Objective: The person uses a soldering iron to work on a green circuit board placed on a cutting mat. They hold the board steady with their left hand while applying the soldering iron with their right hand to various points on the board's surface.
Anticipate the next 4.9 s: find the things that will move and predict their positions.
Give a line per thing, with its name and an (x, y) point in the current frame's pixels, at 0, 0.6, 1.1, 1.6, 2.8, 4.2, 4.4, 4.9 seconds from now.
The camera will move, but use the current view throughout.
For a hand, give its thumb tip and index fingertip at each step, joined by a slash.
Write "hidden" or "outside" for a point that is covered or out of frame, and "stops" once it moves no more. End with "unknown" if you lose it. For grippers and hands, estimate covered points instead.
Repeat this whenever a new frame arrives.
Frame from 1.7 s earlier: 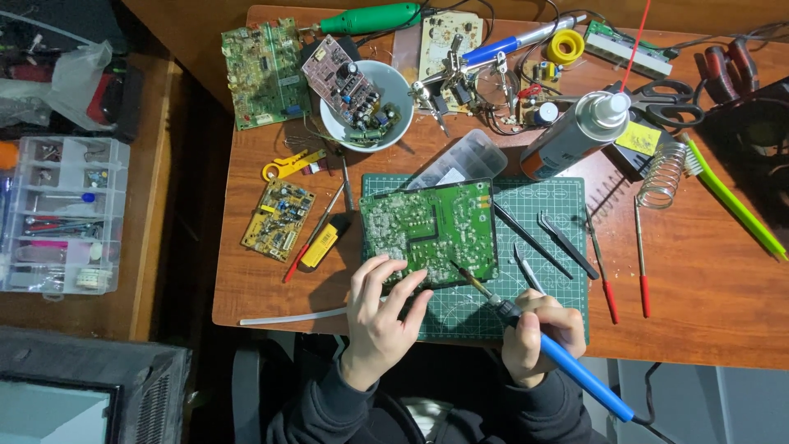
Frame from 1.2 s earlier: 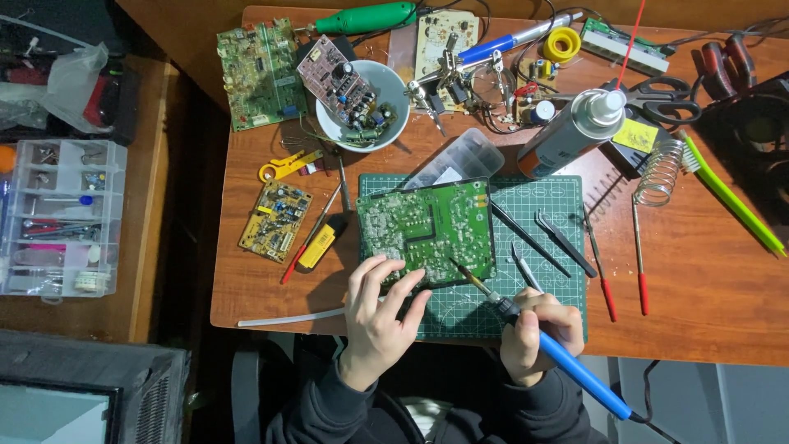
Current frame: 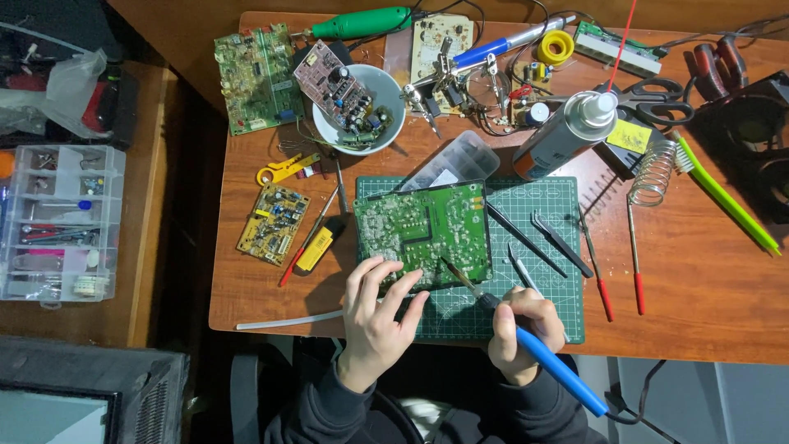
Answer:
right hand: (504, 304)/(507, 316) (506, 304)/(508, 317) (504, 305)/(506, 317) (504, 304)/(508, 317) (511, 310)/(518, 328) (513, 309)/(517, 322) (515, 309)/(517, 321) (516, 308)/(518, 313)

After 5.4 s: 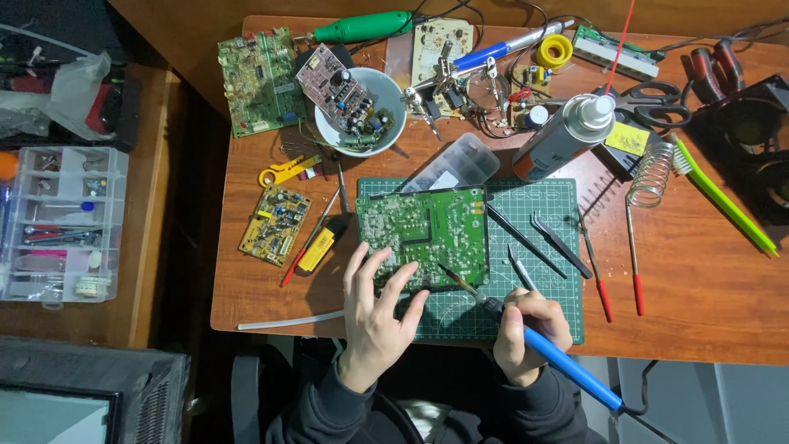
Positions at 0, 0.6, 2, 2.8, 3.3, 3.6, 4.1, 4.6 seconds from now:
blue-handled soldering iron: (533, 338) (531, 337) (528, 334) (522, 330) stops
right hand: (513, 307)/(513, 314) (511, 305)/(510, 314) (507, 303)/(506, 312) (499, 301)/(502, 308) stops

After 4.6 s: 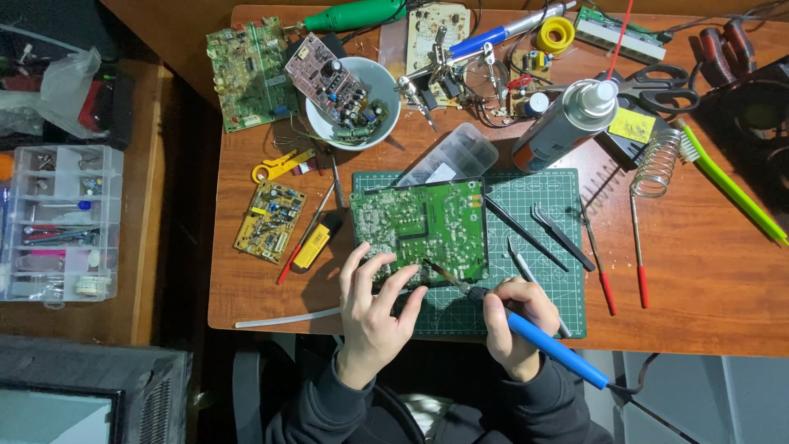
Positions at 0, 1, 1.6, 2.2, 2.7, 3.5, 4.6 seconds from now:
blue-handled soldering iron: (517, 323) (527, 330) (529, 332) (530, 333) (543, 334) (525, 332) (521, 331)
right hand: (490, 295)/(495, 302) (503, 298)/(504, 305) (506, 301)/(506, 309) (509, 301)/(508, 310) (527, 304)/(526, 304) (501, 298)/(501, 308) (497, 299)/(498, 308)

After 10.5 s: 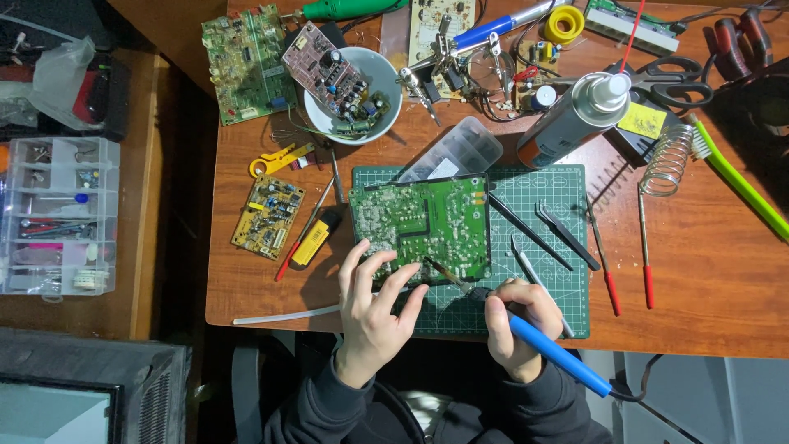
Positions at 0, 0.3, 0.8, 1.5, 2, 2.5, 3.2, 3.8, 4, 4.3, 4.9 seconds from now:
right hand: (491, 299)/(496, 304) (493, 298)/(497, 303) (498, 299)/(500, 305) (511, 300)/(508, 308) (512, 301)/(508, 309) (508, 300)/(507, 308) (509, 301)/(507, 309) (508, 301)/(507, 309) (502, 299)/(505, 307) (496, 297)/(500, 304) (495, 299)/(499, 304)

